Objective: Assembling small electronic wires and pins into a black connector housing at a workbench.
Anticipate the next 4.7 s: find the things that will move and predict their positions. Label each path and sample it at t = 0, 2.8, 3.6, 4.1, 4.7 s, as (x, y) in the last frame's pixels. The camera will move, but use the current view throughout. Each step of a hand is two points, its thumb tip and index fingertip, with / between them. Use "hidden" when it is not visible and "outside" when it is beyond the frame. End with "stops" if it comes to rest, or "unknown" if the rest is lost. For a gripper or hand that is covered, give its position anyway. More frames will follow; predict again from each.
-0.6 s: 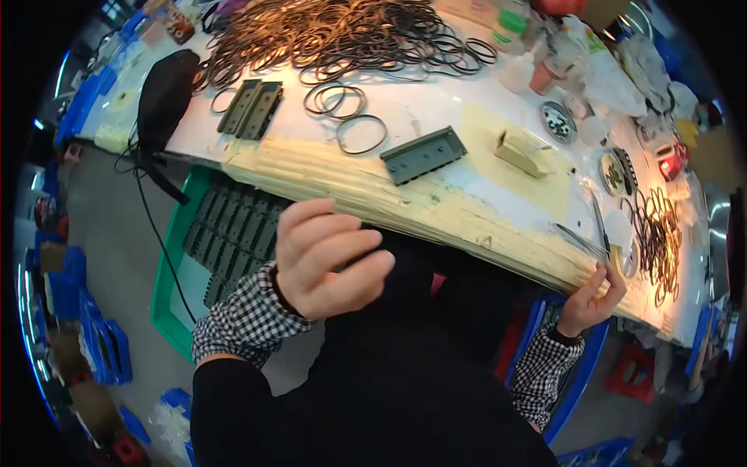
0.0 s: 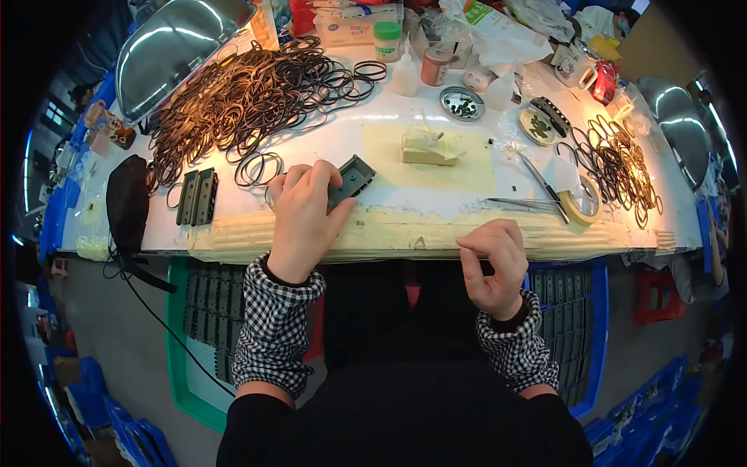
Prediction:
dark green camouflage toy tank chassis: (349, 182) (334, 220) (332, 222) (353, 225) (368, 229)
black rubber track loop: hidden hidden (581, 163) (441, 202) (431, 205)
right hand: (463, 245)/(466, 242) (625, 163)/(627, 163) (594, 155)/(594, 151) (450, 179)/(451, 176) (542, 173)/(541, 139)

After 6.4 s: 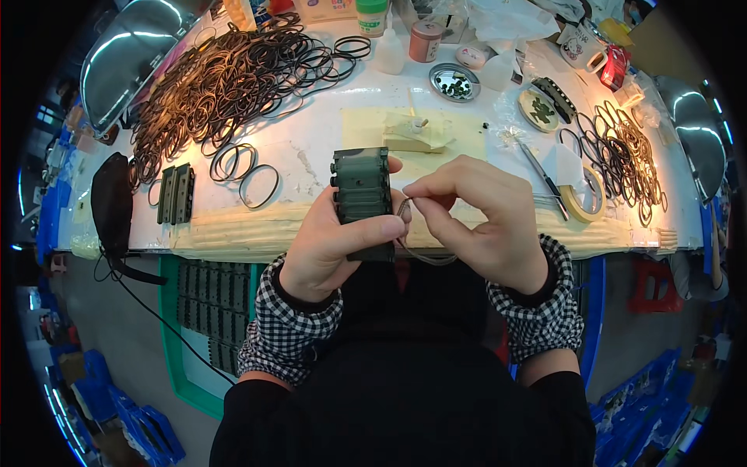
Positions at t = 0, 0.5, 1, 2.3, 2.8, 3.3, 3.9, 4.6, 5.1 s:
dark green camouflage toy tank chassis: (363, 202) (349, 196) (342, 200) (388, 208) (385, 221) (387, 215) (386, 219) (387, 215) (380, 216)
black rubber track loop: (425, 230) (416, 231) (400, 232) (419, 219) (408, 217) (399, 210) (390, 210) (393, 211) (387, 212)
left hand: (395, 223)/(393, 165) (382, 192)/(375, 158) (370, 202)/(369, 162) (380, 197)/(395, 181) (384, 206)/(400, 191) (380, 200)/(396, 182) (374, 200)/(392, 179) (374, 201)/(395, 180) (367, 202)/(390, 184)
right hand: (423, 204)/(414, 188) (425, 196)/(418, 188) (421, 198)/(417, 206) (430, 185)/(428, 177) (415, 191)/(417, 194) (413, 193)/(412, 184) (410, 200)/(403, 183) (410, 204)/(403, 182) (407, 207)/(398, 182)

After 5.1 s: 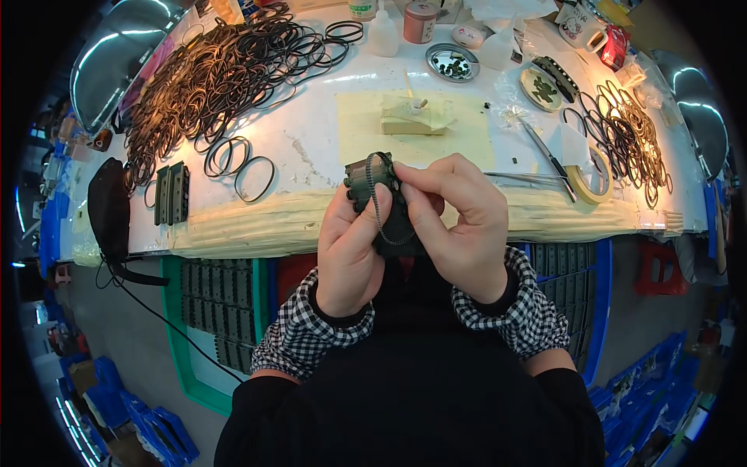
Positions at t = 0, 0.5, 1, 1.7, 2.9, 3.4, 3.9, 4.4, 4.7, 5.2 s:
dark green camouflage toy tank chassis: (383, 203) (365, 195) (371, 200) (368, 204) (366, 197) (357, 193) (350, 199) (352, 195) (355, 193) (359, 189)
black rubber track loop: (390, 198) (369, 195) (377, 200) (390, 206) (387, 191) (371, 194) (353, 208) (361, 193) (364, 191) (370, 188)
left hand: (369, 188)/(392, 169) (349, 186)/(377, 164) (350, 195)/(380, 171) (375, 201)/(385, 166) (367, 188)/(388, 166) (347, 191)/(377, 183) (307, 169)/(339, 152) (309, 159)/(341, 155) (324, 153)/(350, 151) (330, 149)/(353, 147)
right hand: (411, 192)/(400, 167) (400, 213)/(390, 178) (406, 204)/(393, 173) (410, 215)/(400, 185) (390, 210)/(407, 213) (364, 214)/(385, 220) (371, 271)/(388, 253) (400, 246)/(398, 226) (400, 241)/(402, 225) (412, 237)/(409, 226)

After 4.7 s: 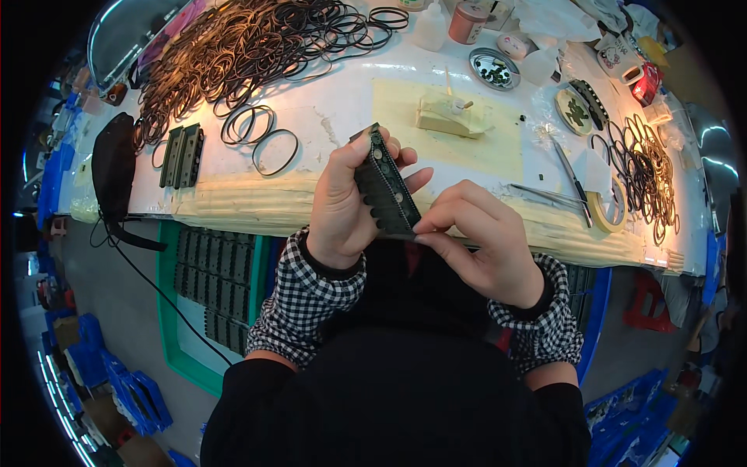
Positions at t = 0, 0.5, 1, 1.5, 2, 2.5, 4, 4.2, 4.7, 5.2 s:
dark green camouflage toy tank chassis: (384, 183) (387, 180) (387, 179) (382, 177) (378, 175) (380, 174) (372, 187) (374, 186) (398, 185) (398, 208)
black rubber track loop: (396, 183) (399, 181) (397, 179) (390, 176) (389, 169) (389, 166) (392, 191) (387, 187) (418, 185) (402, 209)
left hand: (359, 137)/(386, 139) (363, 134)/(387, 136) (357, 133)/(381, 131) (352, 130)/(375, 127) (349, 134)/(367, 128) (343, 128)/(366, 122) (370, 175)/(379, 165) (362, 178)/(376, 166) (398, 160)/(413, 157) (366, 168)/(394, 176)
right hand: (424, 240)/(430, 225) (433, 237)/(434, 226) (427, 233)/(430, 223) (406, 230)/(422, 210) (411, 210)/(423, 200) (415, 227)/(421, 198) (426, 214)/(423, 193) (412, 215)/(416, 186) (418, 219)/(422, 200) (559, 201)/(562, 184)

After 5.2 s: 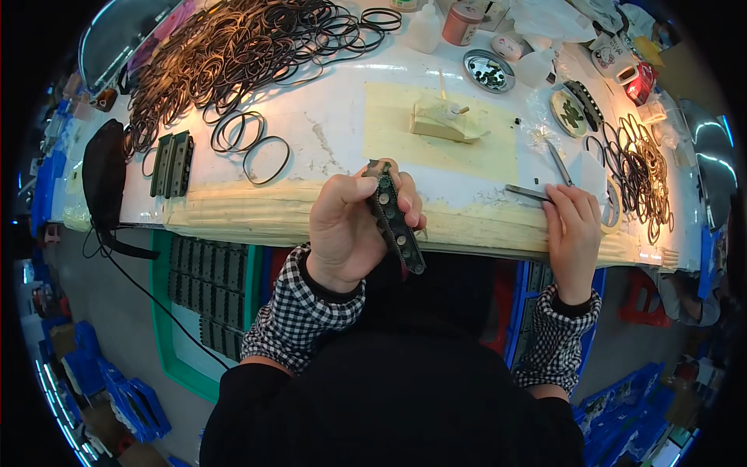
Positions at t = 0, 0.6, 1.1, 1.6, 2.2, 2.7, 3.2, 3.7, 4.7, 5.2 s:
dark green camouflage toy tank chassis: (393, 217) (405, 218) (404, 216) (403, 215) (395, 208) (393, 210) (377, 195) (381, 187) (411, 197) (412, 198)
black rubber track loop: (397, 218) (410, 221) (410, 219) (410, 218) (404, 213) (404, 215) (405, 195) (403, 196) (416, 199) (416, 201)
metal tweezers: (539, 196) (523, 241) (480, 237) (478, 239) (471, 244) (471, 246) (508, 241) (528, 218) (500, 147) (500, 147)
thin glue applicator needle: (463, 111) (463, 111) (463, 111) (463, 111) (463, 111) (463, 111) (463, 111) (463, 111) (441, 134) (441, 134)
left hand: (360, 177)/(388, 185) (372, 183)/(397, 188) (373, 184)/(395, 192) (373, 189)/(394, 192) (364, 199)/(389, 187) (362, 204)/(386, 189) (405, 214)/(399, 186) (391, 186)/(393, 175) (384, 153)/(416, 162) (384, 153)/(414, 163)
right hand: (554, 204)/(557, 187) (600, 263)/(507, 201) (428, 237)/(437, 198) (426, 231)/(434, 200) (423, 236)/(431, 207) (423, 241)/(432, 211) (469, 247)/(469, 212) (479, 206)/(485, 184) (470, 110)/(457, 119) (473, 110)/(456, 121)

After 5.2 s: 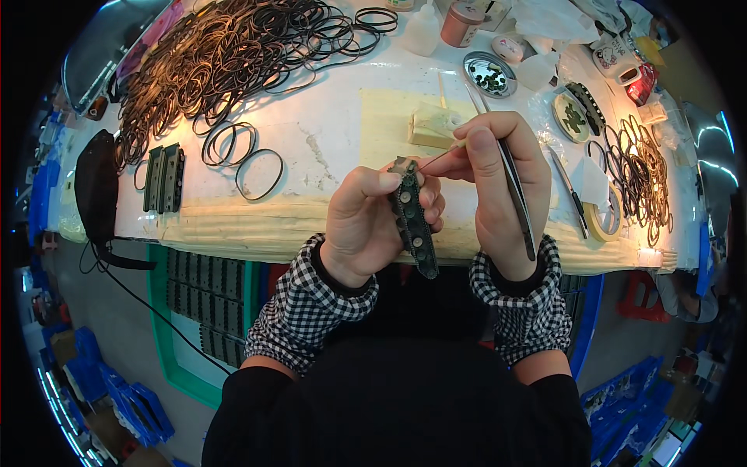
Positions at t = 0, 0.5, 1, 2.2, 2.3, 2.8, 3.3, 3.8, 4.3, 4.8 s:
dark green camouflage toy tank chassis: (412, 218) (412, 219) (411, 216) (412, 217) (412, 216) (396, 192) (386, 193) (388, 198) (407, 220) (412, 227)
black rubber track loop: (417, 221) (416, 221) (414, 218) (415, 219) (415, 219) (417, 201) (416, 190) (409, 206) (414, 224) (418, 232)
metal tweezers: (507, 169) (507, 172) (541, 150) (506, 176) (506, 175) (500, 150) (494, 153) (518, 167) (490, 248) (490, 260)
thin glue applicator needle: (444, 153) (444, 155) (483, 112) (443, 156) (443, 157) (470, 117) (465, 119) (469, 124) stops
left hand: (383, 170)/(415, 181) (382, 173)/(413, 181) (381, 172)/(407, 179) (383, 169)/(414, 176) (381, 169)/(412, 178) (402, 193)/(407, 177) (413, 206)/(405, 180) (394, 196)/(399, 180) (377, 192)/(394, 194) (380, 200)/(400, 200)
right hand: (479, 128)/(459, 137) (481, 130)/(463, 138) (505, 109)/(507, 110) (473, 133)/(463, 139) (477, 131)/(465, 137) (476, 109)/(486, 107) (473, 112)/(482, 108) (477, 137)/(498, 109) (432, 243)/(447, 210) (429, 246)/(443, 222)

